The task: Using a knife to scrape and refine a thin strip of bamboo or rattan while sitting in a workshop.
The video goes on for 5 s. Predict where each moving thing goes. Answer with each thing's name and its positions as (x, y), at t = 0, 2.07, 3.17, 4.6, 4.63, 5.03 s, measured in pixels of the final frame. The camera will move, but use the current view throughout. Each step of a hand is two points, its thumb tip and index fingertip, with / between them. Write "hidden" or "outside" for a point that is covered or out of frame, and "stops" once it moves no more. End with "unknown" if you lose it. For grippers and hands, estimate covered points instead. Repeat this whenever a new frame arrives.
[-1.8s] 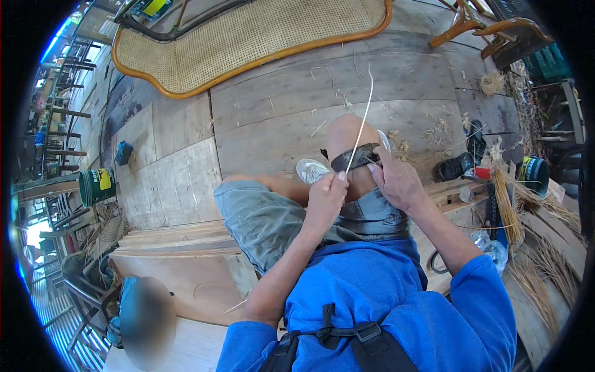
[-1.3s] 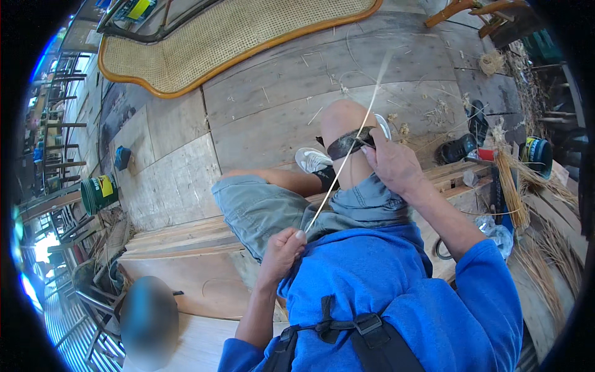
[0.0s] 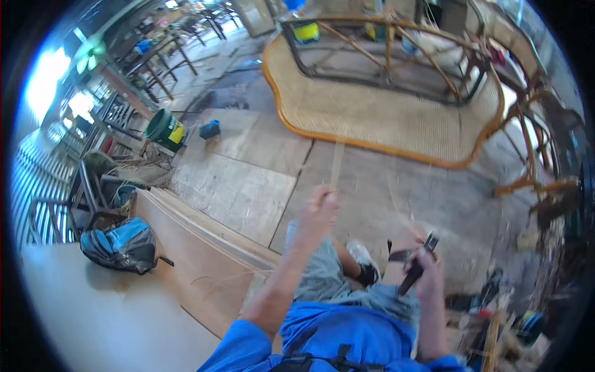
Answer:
dark-handled knife: (419, 262) (481, 256) (433, 255) (416, 259) stops
thin pale rattan strip: (337, 167) (426, 267) (419, 249) (432, 241) (432, 241) (371, 270)
left hand: (335, 195)/(335, 193) (410, 276)/(410, 278) (406, 262)/(394, 267) (404, 260)/(392, 263) (399, 263)/(387, 267) (268, 319)/(255, 327)
right hand: (423, 249)/(417, 245) (445, 238)/(459, 234) (430, 262)/(435, 260) (415, 266)/(421, 271) (415, 266)/(422, 267) (415, 263)/(423, 261)

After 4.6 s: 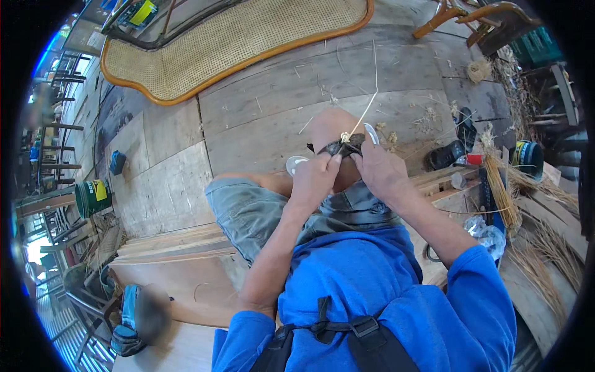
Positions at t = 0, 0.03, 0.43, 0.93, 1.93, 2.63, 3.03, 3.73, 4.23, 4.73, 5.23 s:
dark-handled knife: (354, 149) (354, 149) (350, 147) (356, 151) (359, 148) (403, 127) (363, 146) (410, 128) (390, 183) (473, 105) (364, 151)
thin pale rattan strip: (361, 119) (361, 119) (318, 184) (359, 131) (372, 113) (354, 161) (352, 146) (194, 249) (391, 156) (371, 124) (363, 125)
left hand: (339, 157)/(330, 167) (335, 165)/(326, 174) (252, 296)/(251, 309) (331, 187)/(316, 188) (342, 162)/(330, 174) (310, 233)/(302, 241) (335, 176)/(329, 188) (196, 304)/(202, 298) (331, 207)/(333, 209) (319, 199)/(323, 204) (340, 166)/(338, 168)
right hand: (357, 157)/(368, 158) (356, 157)/(367, 153) (355, 154)/(366, 145) (358, 159)/(368, 153) (362, 157)/(371, 153) (395, 135)/(402, 140) (366, 155)/(374, 144) (403, 134)/(402, 144) (388, 157)/(386, 165) (463, 80)/(463, 92) (368, 156)/(374, 136)

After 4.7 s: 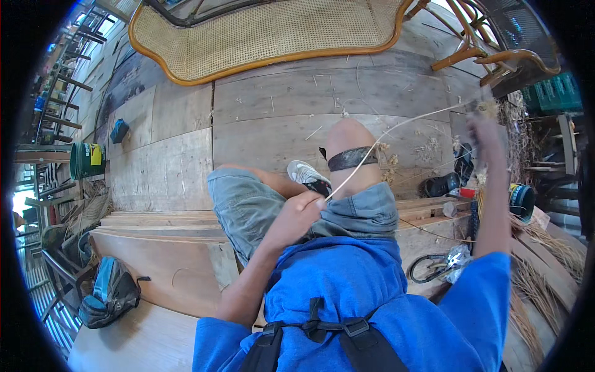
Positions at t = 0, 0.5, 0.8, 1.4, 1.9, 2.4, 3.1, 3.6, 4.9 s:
dark-handled knife: (475, 138) (368, 164) (365, 160) (365, 160) (393, 147) (371, 158) (365, 162) (373, 157) (356, 161)
thin pale rattan strip: (379, 139) (371, 139) (341, 173) (336, 174) (337, 166) (357, 160) (343, 175) (363, 153) (326, 186)
left hand: (319, 202)/(321, 208) (344, 174)/(341, 176) (266, 257)/(267, 257) (273, 215)/(273, 208) (273, 237)/(274, 242) (317, 210)/(308, 217) (273, 262)/(264, 274) (346, 173)/(335, 183) (238, 278)/(230, 274)
right hand: (469, 113)/(467, 124) (371, 169)/(379, 151) (369, 167)/(378, 148) (367, 166)/(376, 158) (391, 156)/(392, 161) (374, 161)/(383, 161) (365, 169)/(375, 166) (376, 160)/(383, 160) (358, 166)/(369, 157)

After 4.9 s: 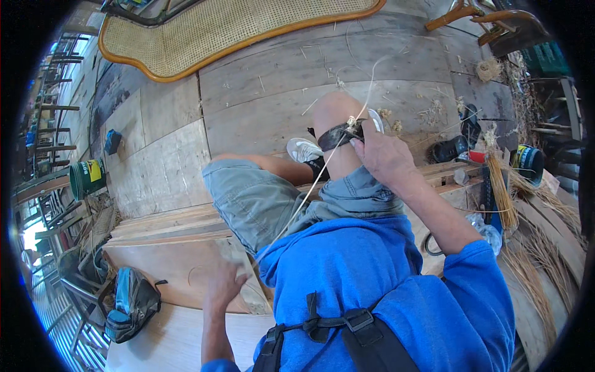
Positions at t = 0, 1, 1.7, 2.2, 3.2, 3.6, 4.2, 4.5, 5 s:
dark-handled knife: (356, 135) (365, 133) (378, 134) (360, 184) (370, 208) (452, 165) (380, 207) (439, 170) hidden
thin pale rattan strip: (327, 163) (336, 155) (264, 224) (333, 162) (332, 199) (320, 190) (332, 208) (311, 193) (263, 171)
left hand: (249, 271)/(240, 268) (298, 193)/(290, 185) (253, 273)/(254, 279) (309, 205)/(310, 203) (320, 224)/(318, 219) (307, 224)/(306, 220) (316, 233)/(316, 230) (296, 225)/(297, 222) (196, 230)/(198, 227)
right hand: (359, 140)/(370, 129) (364, 140)/(376, 132) (375, 139)/(384, 132) (348, 190)/(343, 182) (340, 192)/(340, 191) (431, 130)/(426, 127) (353, 187)/(353, 185) (417, 138)/(410, 126) (490, 66)/(458, 56)

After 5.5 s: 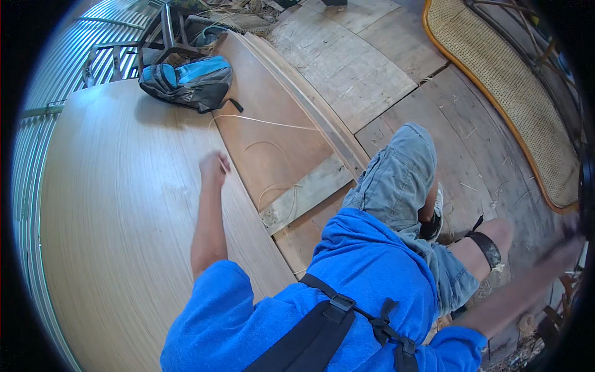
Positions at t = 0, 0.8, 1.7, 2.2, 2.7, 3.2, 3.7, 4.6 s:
dark-handled knife: hidden (517, 238) (523, 233) (497, 233) (527, 263) (454, 339) (428, 337) (470, 349)
thin pale rattan strip: (251, 119) (263, 143) (152, 111) (216, 161) hidden hidden hidden hidden
thin pale rattan strip: hidden hidden hidden hidden hidden (434, 313) (434, 313) (481, 304)
left hand: (231, 150)/(234, 153) (294, 231)/(291, 226) (134, 47)/(143, 54) (256, 190)/(256, 189) (247, 175)/(241, 175) (472, 237)/(484, 233) (474, 300)/(486, 295) (437, 319)/(444, 309)

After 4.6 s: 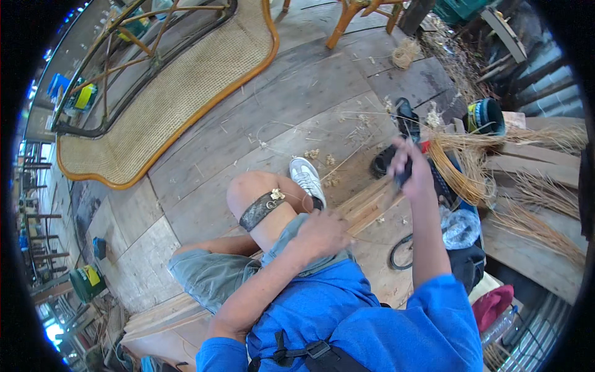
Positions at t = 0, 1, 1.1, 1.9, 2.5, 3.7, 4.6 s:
dark-handled knife: (402, 174) (309, 180) (304, 181) (348, 148) (375, 131) (334, 159) (328, 169)
thin pale rattan strip: (358, 153) (304, 148) (300, 148) (279, 180) (283, 189) (318, 141) (287, 182)
right hand: (407, 142)/(396, 147) (301, 151)/(295, 148) (296, 152)/(290, 150) (343, 118)/(344, 116) (378, 100)/(376, 102) (327, 131)/(329, 131) (314, 135)/(316, 144)

